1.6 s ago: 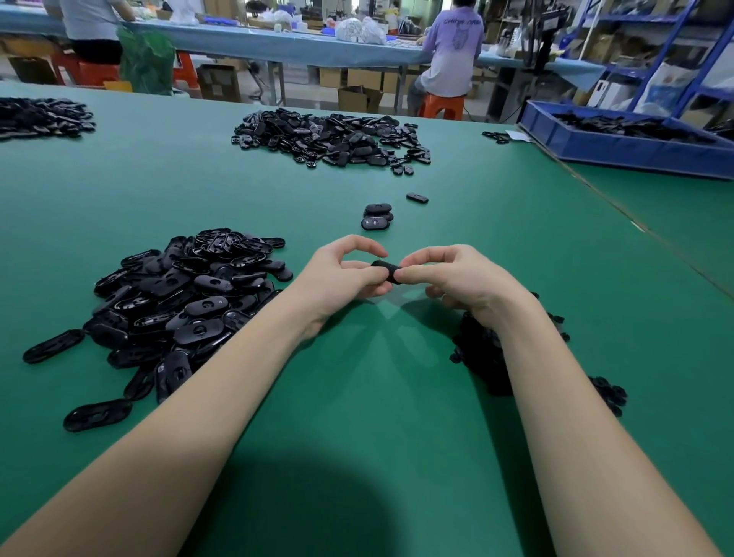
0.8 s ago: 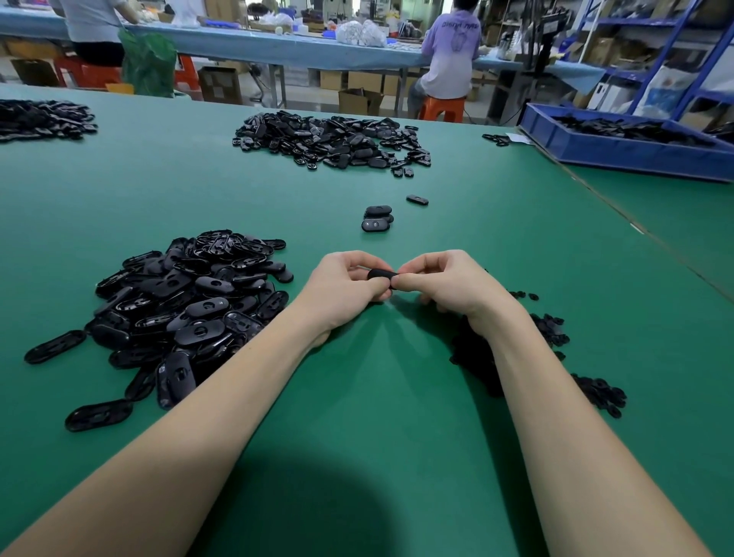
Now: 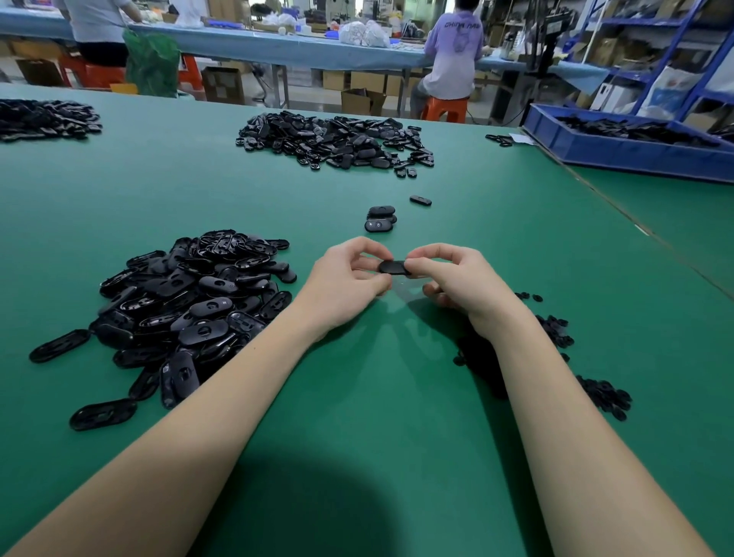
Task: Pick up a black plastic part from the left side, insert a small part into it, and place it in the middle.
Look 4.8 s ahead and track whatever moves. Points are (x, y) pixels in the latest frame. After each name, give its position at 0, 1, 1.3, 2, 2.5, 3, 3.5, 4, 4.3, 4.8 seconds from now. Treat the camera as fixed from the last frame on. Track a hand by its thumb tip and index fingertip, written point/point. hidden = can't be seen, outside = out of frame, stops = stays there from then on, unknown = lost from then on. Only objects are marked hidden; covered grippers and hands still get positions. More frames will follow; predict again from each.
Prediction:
black oval plastic shell: (395, 268) (382, 214) stops
black oval plastic shell: hidden hidden hidden hidden (333, 273) (382, 276) (401, 290) stops
left hand: (383, 281)/(390, 264) (371, 219)/(370, 208) (363, 217)/(356, 208) (315, 237)/(329, 252) (307, 249)/(331, 254) (370, 266)/(372, 260) (383, 287)/(399, 282) (388, 274)/(401, 278) (387, 275)/(401, 278) (386, 281)/(401, 278)
right hand: (404, 262)/(408, 262) (403, 262)/(402, 265) (402, 264)/(401, 269) (300, 309)/(277, 288) (345, 271)/(340, 280) (394, 264)/(393, 272) (463, 314)/(465, 312) (456, 321)/(463, 322) (433, 293)/(436, 295) (422, 284)/(416, 282)

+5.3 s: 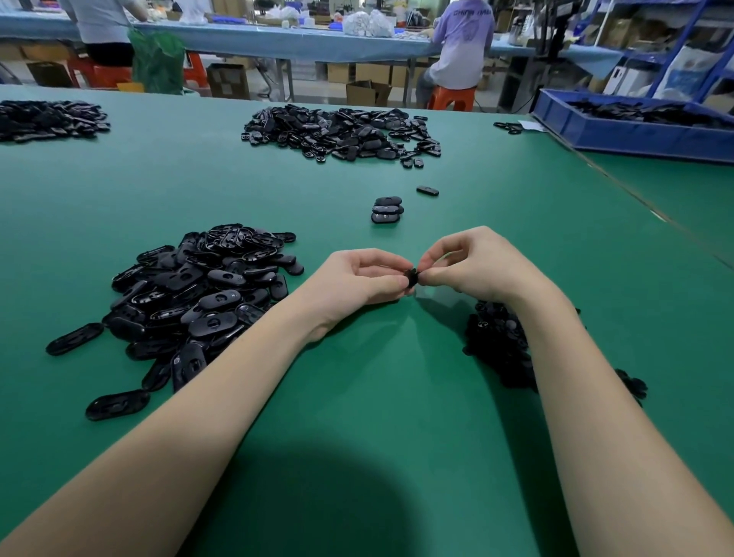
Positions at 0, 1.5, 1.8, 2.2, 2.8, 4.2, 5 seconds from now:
black oval plastic shell: (409, 278) (400, 273) (401, 272) (398, 271) (395, 261) (388, 202) (388, 202)
black oval plastic shell: (282, 309) (282, 309) (282, 309) (282, 309) (282, 309) (282, 309) (298, 302)
left hand: (403, 285)/(409, 272) (398, 287)/(404, 273) (393, 287)/(402, 273) (399, 281)/(402, 271) (385, 270)/(399, 254) (354, 238)/(353, 254) (329, 228)/(337, 267)
right hand: (420, 275)/(420, 273) (400, 278)/(412, 276) (402, 282)/(408, 279) (406, 280)/(413, 282) (409, 254)/(409, 255) (387, 270)/(386, 276) (314, 301)/(311, 302)

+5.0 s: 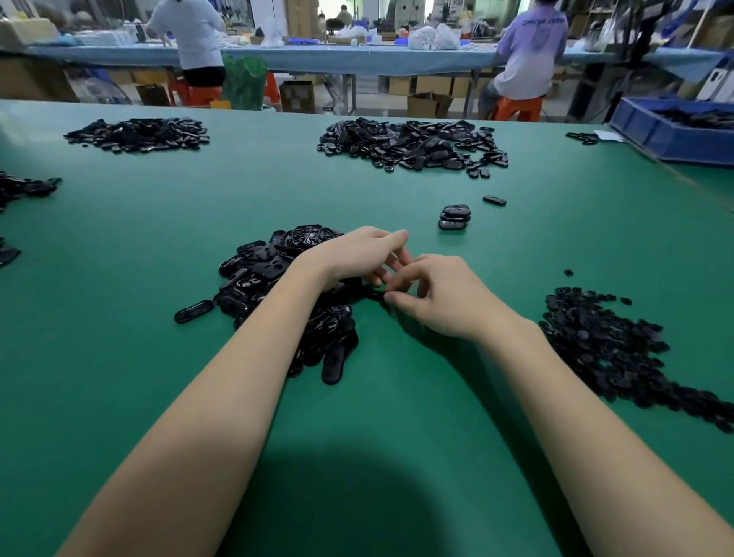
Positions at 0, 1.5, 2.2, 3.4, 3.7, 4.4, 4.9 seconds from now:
black oval plastic shell: (376, 295) (479, 278) (470, 264) (464, 258) (476, 266) (473, 262) (469, 266)
left hand: (404, 231)/(409, 267) (464, 283)/(473, 273) (459, 272)/(464, 267) (466, 258)/(451, 252) (467, 253)/(473, 256) (464, 272)/(472, 258) (460, 275)/(469, 261)
right hand: (388, 296)/(384, 297) (538, 319)/(526, 308) (534, 297)/(529, 293) (487, 264)/(477, 264) (496, 256)/(481, 257) (481, 255)/(486, 240) (476, 261)/(480, 255)

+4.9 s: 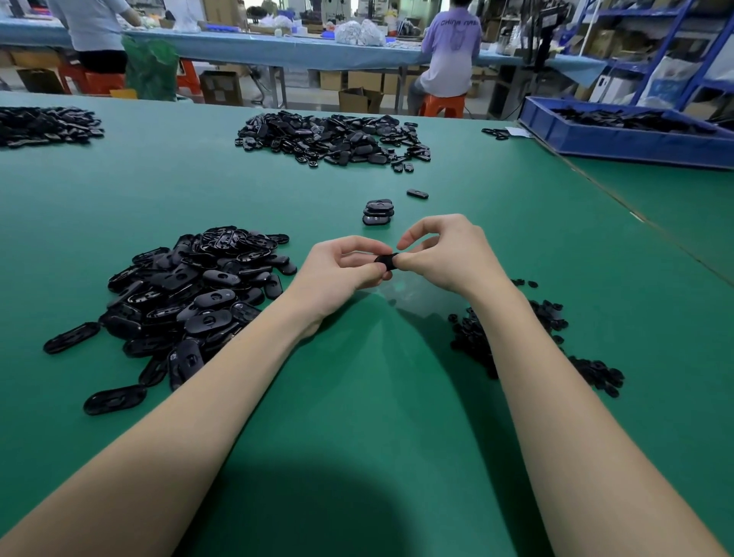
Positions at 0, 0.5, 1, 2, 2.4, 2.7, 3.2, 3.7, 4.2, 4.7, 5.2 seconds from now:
black oval plastic shell: (387, 262) (386, 264) (382, 261) (384, 266) (380, 268) (371, 253) (376, 193) (375, 201) stops
left hand: (380, 271)/(389, 256) (382, 270)/(388, 260) (381, 268)/(382, 255) (385, 276)/(384, 267) (379, 280)/(383, 265) (371, 255)/(373, 248) (382, 189)/(378, 185) (370, 207)/(373, 214) (297, 231)/(315, 235) (265, 257)/(292, 249) (267, 248)/(297, 242)
right hand: (394, 256)/(398, 250) (389, 256)/(397, 254) (382, 253)/(396, 269) (390, 269)/(400, 270) (387, 268)/(395, 269) (379, 264)/(386, 263) (383, 265)/(387, 266) (384, 267)/(386, 274) (385, 272)/(386, 278) (378, 275)/(382, 281) (378, 275)/(381, 281)

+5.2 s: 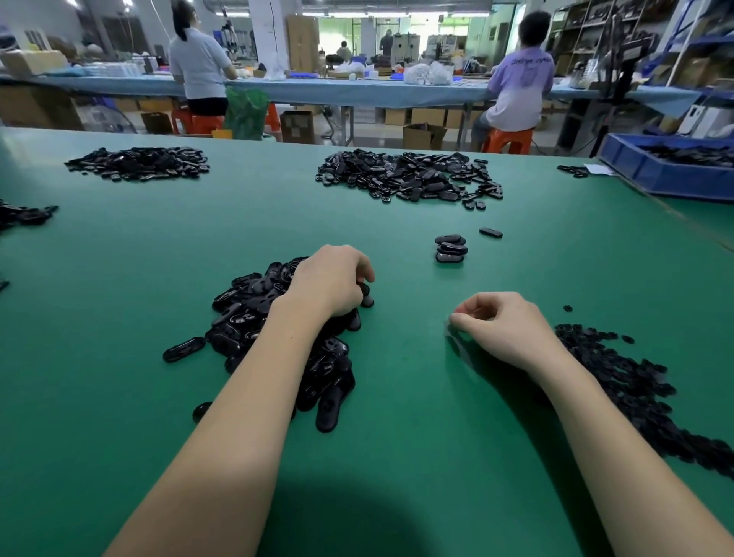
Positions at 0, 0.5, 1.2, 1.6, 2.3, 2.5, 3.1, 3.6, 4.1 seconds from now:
black oval plastic shell: (362, 288) (375, 276) (483, 313) (485, 316) (477, 289) (476, 281) (483, 288) (485, 287) (471, 283)
left hand: (348, 281)/(375, 276) (365, 276)/(388, 276) (482, 311)/(488, 300) (482, 316)/(489, 312) (484, 309)/(486, 291) (486, 295)/(486, 272) (474, 289)/(485, 283) (479, 280)/(477, 277) (465, 293)/(471, 281)
right hand: (454, 314)/(456, 321) (453, 316)/(456, 322) (527, 324)/(531, 329) (522, 373)/(526, 360) (495, 299)/(492, 296) (490, 294)/(490, 292) (491, 292)/(489, 290) (483, 278)/(495, 286) (475, 283)/(483, 289)

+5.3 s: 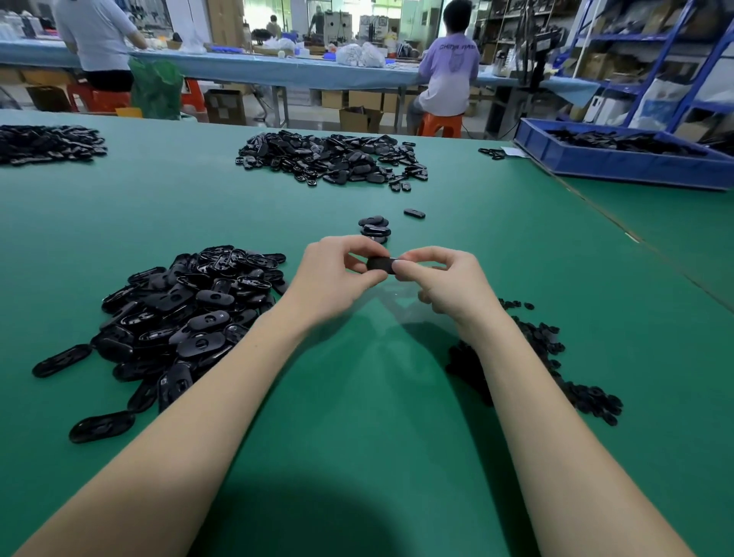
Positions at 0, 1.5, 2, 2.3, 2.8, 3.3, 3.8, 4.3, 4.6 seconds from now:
black oval plastic shell: (382, 265) (372, 250) stops
black oval plastic shell: (273, 258) (270, 258) (280, 264) (299, 259) (399, 297) (393, 286) (382, 283) (378, 283) (374, 277)
small black round button: hidden hidden hidden hidden hidden hidden hidden (424, 312) (396, 275)
right hand: (395, 261)/(402, 263) (290, 268)/(280, 260) (282, 257)/(278, 259) (309, 240)/(306, 247) (404, 278)/(405, 284) (453, 349)/(452, 337) (433, 336)/(434, 326) (429, 303)/(430, 310) (401, 271)/(400, 273)

